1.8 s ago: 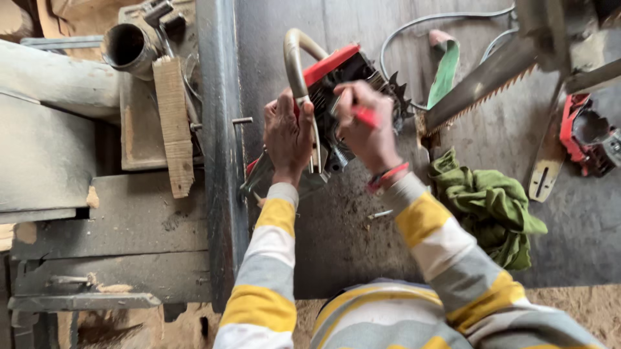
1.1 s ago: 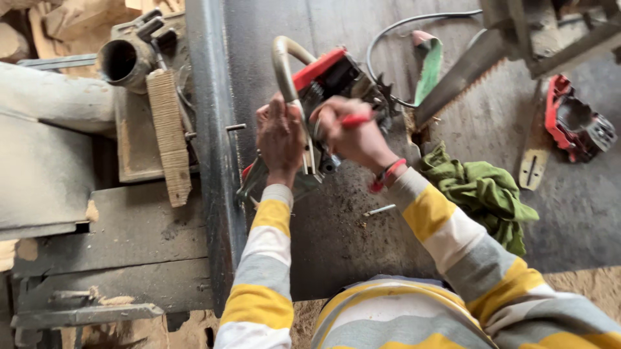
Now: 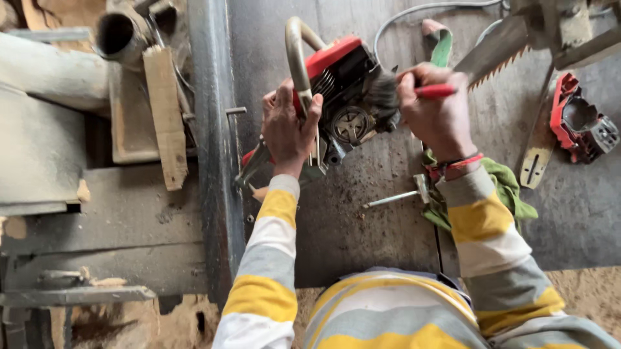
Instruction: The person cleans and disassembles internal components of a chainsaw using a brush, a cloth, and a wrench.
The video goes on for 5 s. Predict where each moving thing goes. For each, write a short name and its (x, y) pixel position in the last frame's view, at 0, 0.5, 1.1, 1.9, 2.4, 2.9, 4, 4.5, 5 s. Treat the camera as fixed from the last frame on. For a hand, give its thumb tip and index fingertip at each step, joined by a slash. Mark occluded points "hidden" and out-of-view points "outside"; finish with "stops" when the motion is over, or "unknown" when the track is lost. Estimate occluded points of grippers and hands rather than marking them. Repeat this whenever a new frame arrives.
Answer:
red-handled paintbrush: (417, 92) (421, 85) (398, 149) (387, 156) (415, 127) (436, 92) (416, 50) (420, 62) (435, 120)
right hand: (403, 73)/(392, 80) (422, 53)/(396, 76) (382, 140)/(381, 138) (373, 143)/(368, 147) (404, 100)/(397, 99) (416, 64)/(408, 59) (406, 28)/(399, 41) (415, 31)/(409, 42) (419, 107)/(421, 99)

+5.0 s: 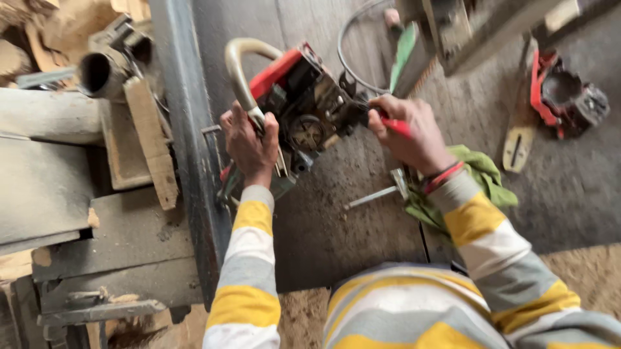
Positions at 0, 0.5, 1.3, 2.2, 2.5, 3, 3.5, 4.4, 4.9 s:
red-handled paintbrush: (386, 121) (395, 116) (360, 150) (339, 176) (335, 181) (342, 175) (343, 177) (322, 167) (326, 160)
left hand: (269, 115)/(248, 107) (272, 116)/(249, 104) (268, 112)/(245, 105) (268, 108)/(251, 106) (271, 109)/(251, 105) (271, 109)/(250, 99) (274, 107)/(251, 98) (268, 102)/(256, 105) (263, 104)/(257, 100)
right hand: (368, 111)/(370, 103) (388, 108)/(384, 106) (343, 139)/(341, 145) (335, 164)/(334, 163) (330, 174)/(331, 172) (332, 169)/(334, 166) (329, 175)/(332, 166) (304, 169)/(309, 153) (306, 161)/(320, 166)

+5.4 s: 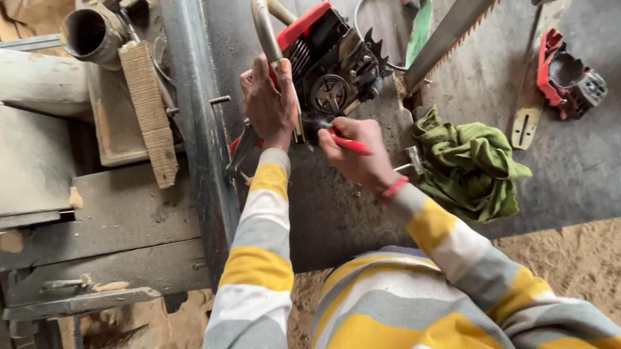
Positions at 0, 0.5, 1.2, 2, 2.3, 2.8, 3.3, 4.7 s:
red and black chainsaw body: (312, 78) (316, 79) (316, 82) (316, 80) (317, 83) (308, 80) (298, 80) (270, 98)
red-handled paintbrush: (337, 140) (325, 154) (316, 159) (300, 137) (315, 144) (391, 110) (392, 105) (392, 105)
green cloth: (471, 167) (471, 167) (471, 167) (471, 167) (471, 167) (471, 167) (461, 152) (480, 145)
metal T-shaped socket wrench: (401, 168) (401, 168) (401, 168) (401, 168) (401, 168) (401, 168) (401, 168) (457, 148)
left hand: (285, 62)/(276, 64) (289, 67)/(278, 63) (260, 75)/(278, 58) (252, 72)/(274, 54) (278, 74)/(278, 59) (289, 46)/(268, 15) (278, 39)/(267, 26) (373, 132)/(370, 114)
right hand: (325, 141)/(336, 150) (315, 151)/(333, 158) (304, 153)/(320, 164) (279, 130)/(293, 142) (303, 149)/(320, 157) (394, 116)/(390, 121) (453, 164)/(494, 120) (408, 168)/(405, 155)

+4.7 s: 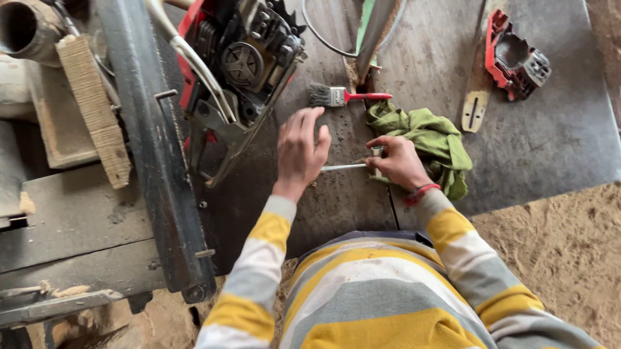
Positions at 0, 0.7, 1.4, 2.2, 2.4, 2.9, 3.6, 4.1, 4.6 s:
red-handled paintbrush: (347, 96) (344, 107) (314, 139) (241, 191) (221, 208) (211, 214) (199, 207) (178, 210) (200, 197)
green cloth: (429, 145) (429, 145) (429, 145) (310, 104) (286, 110) (268, 225) (300, 173) (307, 109) (263, 191)
metal T-shaped socket wrench: (353, 166) (401, 148) (314, 161) (234, 212) (216, 231) (205, 240) (197, 231) (177, 233) (199, 219)
left hand: (323, 129)/(320, 110) (337, 104)/(333, 107) (306, 142)/(310, 136) (231, 198)/(244, 188) (211, 218)/(228, 207) (201, 223)/(221, 211) (191, 218)/(210, 206) (170, 223)/(188, 210) (191, 207)/(210, 197)
right hand: (366, 161)/(364, 148) (417, 144)/(411, 131) (378, 137)/(385, 115) (319, 117)/(316, 90) (292, 118)/(280, 93) (265, 248)/(254, 234) (319, 201)/(310, 186) (316, 118)/(317, 107) (265, 225)/(252, 209)

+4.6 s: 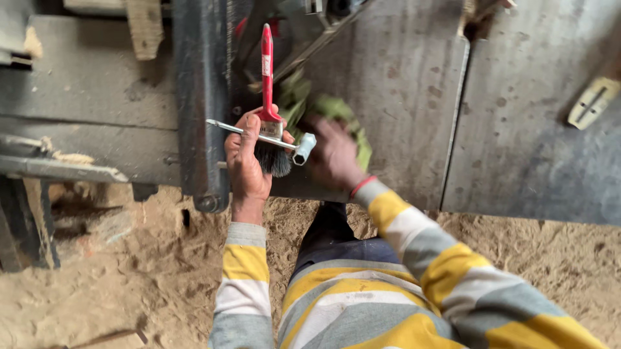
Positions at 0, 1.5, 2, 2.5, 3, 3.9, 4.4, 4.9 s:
red-handled paintbrush: (268, 109) (374, 121) (404, 121) (428, 119) (523, 132) (588, 114) stops
green cloth: (328, 121) (433, 104) (498, 64) (471, 125) outside (477, 147) (462, 124) (426, 124)
metal T-shaped socket wrench: (270, 140) (355, 139) (381, 137) (404, 134) (497, 141) (563, 86) (577, 100) (495, 87)
left hand: (251, 116)/(273, 110) (351, 116)/(362, 117) (382, 117)/(392, 115) (407, 115)/(415, 115) (502, 123)/(509, 133) (481, 128)/(482, 128) (436, 98)/(470, 101) (406, 98)/(410, 106)
right hand: (310, 158)/(303, 136) (415, 136)/(417, 102) (503, 96)/(533, 47) (477, 162)/(495, 122) outside (558, 97)/(552, 89) (568, 128)/(564, 123) (452, 182)/(459, 179)

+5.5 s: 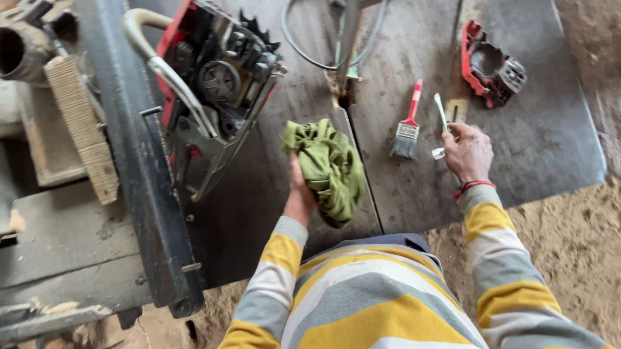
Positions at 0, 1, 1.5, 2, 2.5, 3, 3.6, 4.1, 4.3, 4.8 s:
red and black chainsaw body: (212, 93) (221, 90) (225, 82) (230, 82) (229, 84) (226, 81) (230, 80) (235, 79) (226, 81) (222, 79)
green cloth: (327, 170) (287, 97) (270, 136) (281, 100) (287, 109) (287, 108) (285, 113) (292, 81) (289, 110) (286, 125)
metal T-shaped socket wrench: (444, 128) (455, 114) stops
left hand: (296, 147)/(321, 137) (199, 100)/(146, 86) (213, 94)/(165, 80) (219, 99)/(166, 81) (222, 102)/(171, 86) (218, 99)/(171, 84) (217, 96)/(171, 86) (219, 94)/(173, 84) (213, 93)/(171, 88) (212, 92)/(168, 86)
right hand: (445, 130)/(450, 122) (313, 59)/(298, 62) (260, 147)/(267, 131) (294, 81)/(298, 69) (300, 81)/(301, 79) (302, 108)/(295, 102) (268, 138)/(268, 119) (299, 79)/(304, 68) (277, 124)/(281, 110) (295, 125)/(296, 122)

